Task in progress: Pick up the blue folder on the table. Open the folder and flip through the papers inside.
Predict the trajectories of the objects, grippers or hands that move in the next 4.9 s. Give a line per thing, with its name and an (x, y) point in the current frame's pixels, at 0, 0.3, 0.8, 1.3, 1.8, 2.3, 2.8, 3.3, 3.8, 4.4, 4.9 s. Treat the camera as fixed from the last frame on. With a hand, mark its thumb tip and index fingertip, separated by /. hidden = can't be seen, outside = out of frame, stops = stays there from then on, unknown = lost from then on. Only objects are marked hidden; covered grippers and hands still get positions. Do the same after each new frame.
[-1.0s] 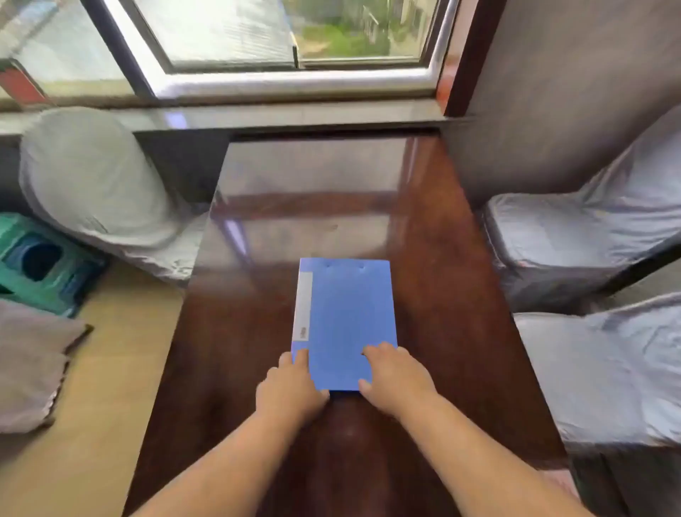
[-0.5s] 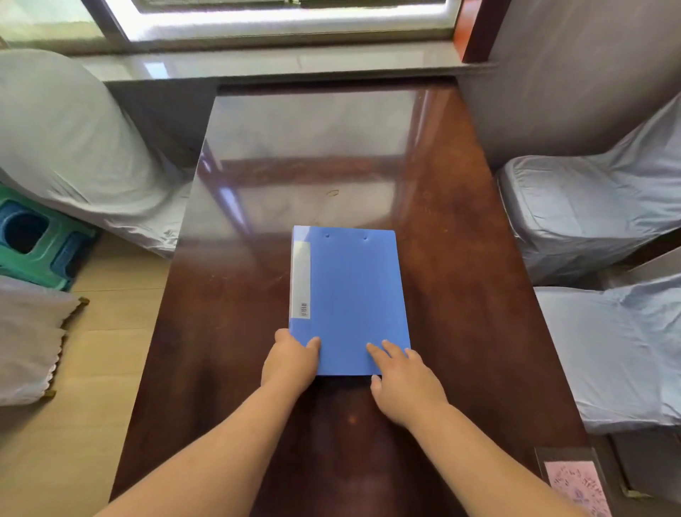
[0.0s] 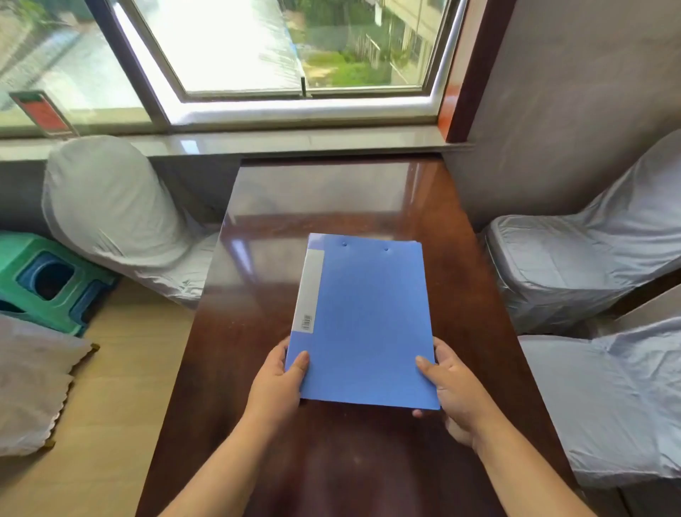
blue folder: (363, 319) (357, 283) (359, 270) (291, 255) (271, 256) (263, 254) (276, 243) (289, 244) (277, 239) (298, 237) (292, 238)
orange-bordered menu sheet: hidden hidden (386, 364) (384, 251) (355, 254) (343, 247) (348, 191) (234, 229) (207, 224) hidden hidden
orange-bordered menu sheet: hidden hidden hidden hidden hidden hidden (383, 280) (372, 240) (361, 230) (237, 205) (221, 228)
left hand: (307, 355)/(300, 336) (346, 393)/(278, 288) (304, 371)/(272, 292) (205, 308)/(211, 324) (314, 317)/(286, 270) (389, 354)/(357, 307) (287, 294)/(286, 304) (195, 304)/(175, 314) (382, 334)/(359, 317) (208, 298)/(223, 310) (245, 310)/(225, 307)
right hand: (416, 360)/(409, 342) (419, 324)/(409, 300) (440, 303)/(415, 295) (452, 298)/(437, 280) (423, 300)/(406, 279) (428, 293)/(399, 279) (449, 282)/(418, 269) (462, 281)/(433, 264) (450, 274)/(413, 263) (476, 275)/(442, 259) (466, 274)/(435, 263)

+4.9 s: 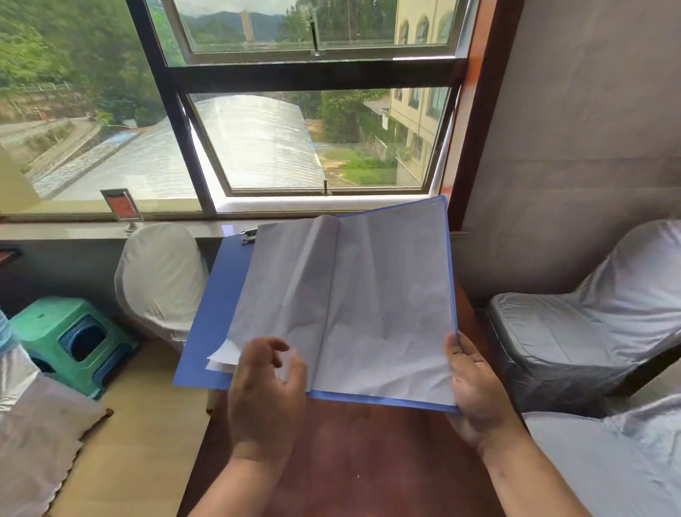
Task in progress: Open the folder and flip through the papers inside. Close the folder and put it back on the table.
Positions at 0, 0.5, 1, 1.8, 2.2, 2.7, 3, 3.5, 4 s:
blue folder: (325, 307) (316, 307) (341, 297) (333, 297) (372, 296) (359, 300) (370, 317) outside outside
white sheet with drink pictures on one side: (387, 304) (380, 294) (302, 281) (290, 292) hidden hidden hidden hidden hidden
left hand: (296, 355)/(284, 352) (393, 364)/(380, 361) (273, 334)/(283, 353) (260, 352)/(259, 366) (360, 415)/(312, 315) (305, 341)/(288, 325) (322, 364)/(302, 353) outside outside
right hand: (449, 336)/(427, 327) (439, 333)/(414, 325) (466, 328)/(442, 317) (463, 327)/(439, 318) (425, 327)/(412, 312) (422, 328)/(406, 309) (428, 349)/(415, 337) outside outside

